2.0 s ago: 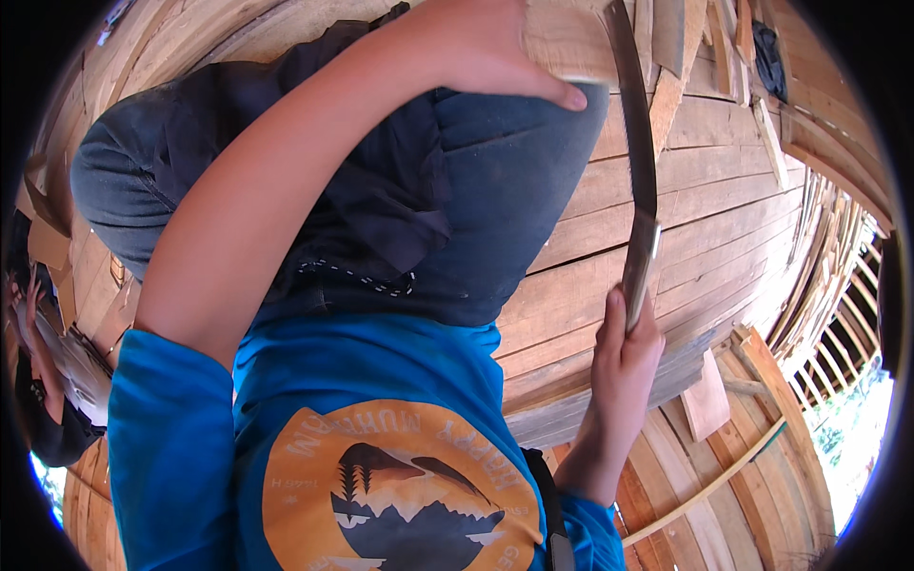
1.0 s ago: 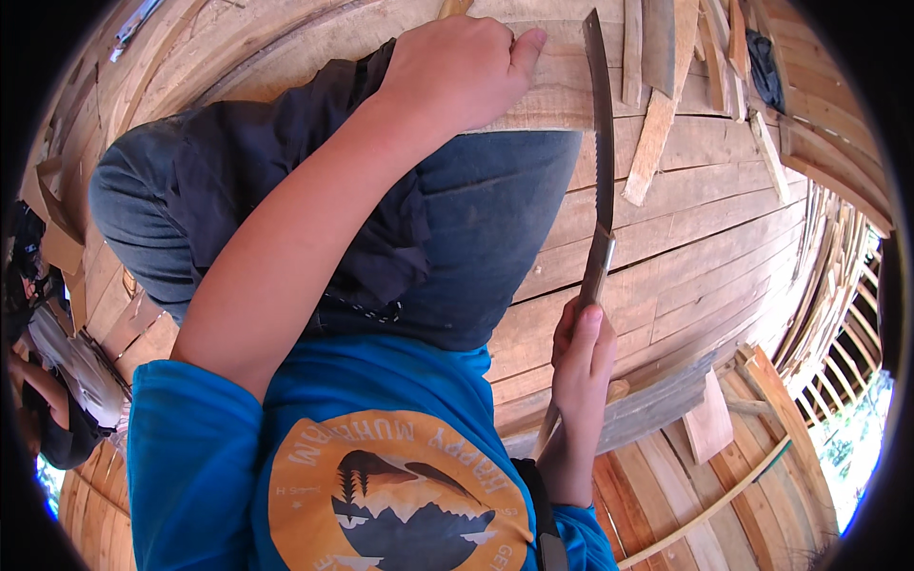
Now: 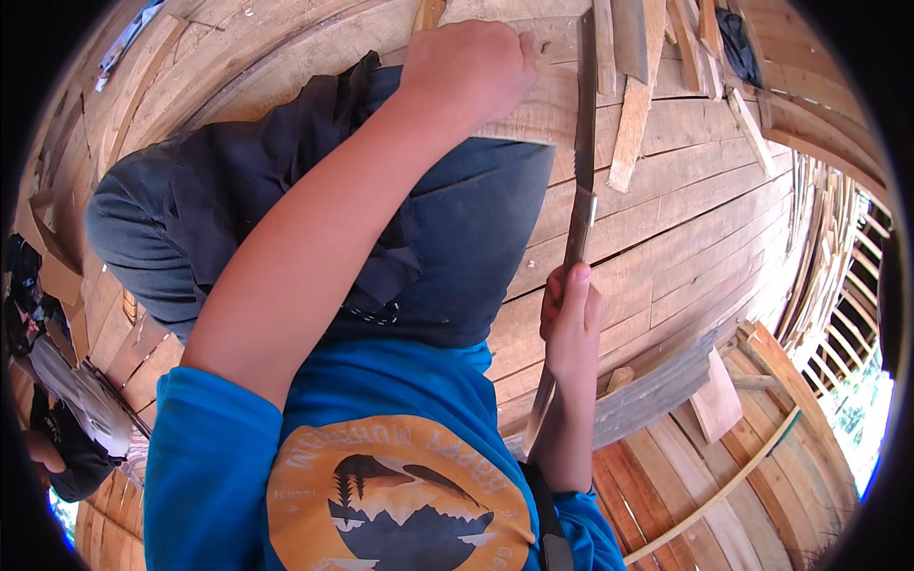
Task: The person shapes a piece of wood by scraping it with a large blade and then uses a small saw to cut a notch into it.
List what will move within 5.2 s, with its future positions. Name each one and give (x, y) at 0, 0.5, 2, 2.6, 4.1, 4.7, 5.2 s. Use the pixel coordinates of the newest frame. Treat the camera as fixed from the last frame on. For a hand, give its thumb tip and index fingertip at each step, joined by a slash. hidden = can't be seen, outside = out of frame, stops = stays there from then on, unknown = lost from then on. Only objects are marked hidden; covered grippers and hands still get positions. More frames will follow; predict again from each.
long-handled hand saw: (583, 207) (585, 248) (570, 195) (594, 193) (596, 185) (599, 228) (593, 212)
small flat wooden piece: (511, 103) (515, 90) (510, 95) (513, 85) (510, 81) (519, 85) (510, 80)
left hand: (530, 43)/(491, 70) (535, 32)/(495, 65) (549, 39)/(491, 75) (528, 24)/(489, 55) (527, 19)/(483, 51) (539, 30)/(494, 60) (528, 28)/(495, 60)
right hand: (585, 255)/(552, 299) (579, 295)/(548, 332) (557, 197)/(536, 215) (572, 207)/(564, 227) (572, 207)/(564, 231) (574, 226)/(566, 254) (572, 223)/(566, 248)

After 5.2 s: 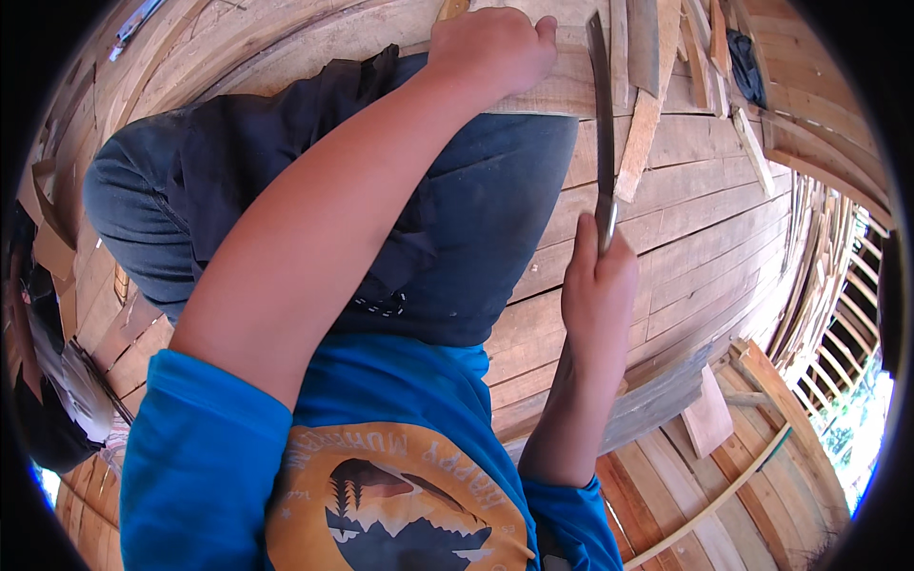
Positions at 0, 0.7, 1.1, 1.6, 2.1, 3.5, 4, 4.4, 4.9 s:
long-handled hand saw: (606, 211) (600, 213) (599, 241) (606, 186) (609, 197) (600, 239) (598, 245) (604, 226) (601, 207)
left hand: (550, 29)/(514, 59) (545, 25)/(508, 56) (547, 29)/(512, 59) (551, 19)/(503, 50) (538, 9)/(497, 43) stops
right hand: (585, 221)/(577, 247) (583, 220)/(572, 246) (579, 233)/(569, 258) (583, 201)/(575, 233) (588, 204)/(577, 239) (578, 236)/(570, 267) (578, 242)/(569, 275) (581, 225)/(573, 263) (578, 212)/(571, 242)

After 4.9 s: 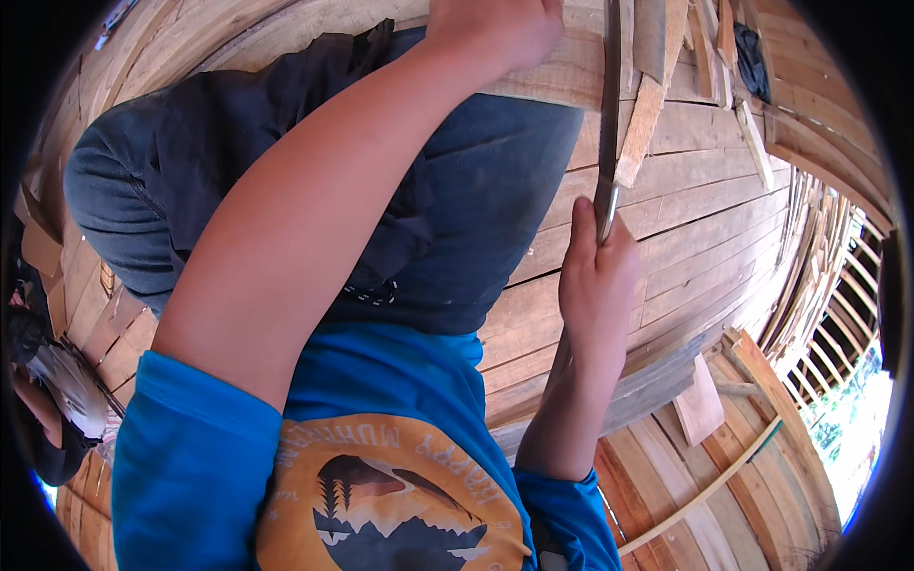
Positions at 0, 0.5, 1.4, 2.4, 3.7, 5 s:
long-handled hand saw: (607, 194) (614, 143) (603, 167) (602, 378) outside outside
small flat wooden piece: (534, 67) (532, 65) (531, 73) (513, 45) outside outside
left hand: outside/(508, 17) outside/(505, 25) (550, 1)/(507, 27) outside/(492, 9) outside (407, 0)/outside
right hand: (583, 198)/(574, 229) (591, 149)/(579, 183) (573, 177)/(566, 209) (584, 369)/(570, 385) outside outside

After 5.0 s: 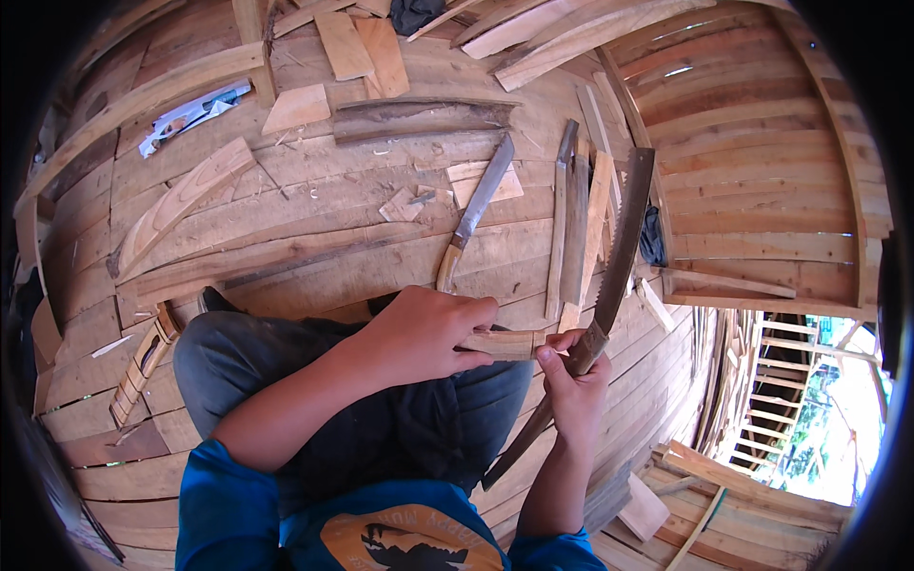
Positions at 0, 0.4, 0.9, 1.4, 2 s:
long-handled hand saw: (591, 340) (576, 389) (551, 423) (552, 429) (561, 423)
small flat wooden piece: (488, 344) (494, 356) (504, 363) (504, 366) (512, 375)
left hand: (479, 362)/(474, 327) (508, 373)/(489, 333) (508, 396)/(492, 347) (510, 396)/(495, 350) (514, 386)/(502, 381)
right hand: (537, 349)/(556, 349) (563, 389)/(561, 394) (547, 428)/(543, 425) (547, 432)/(546, 425) (554, 430)/(560, 425)

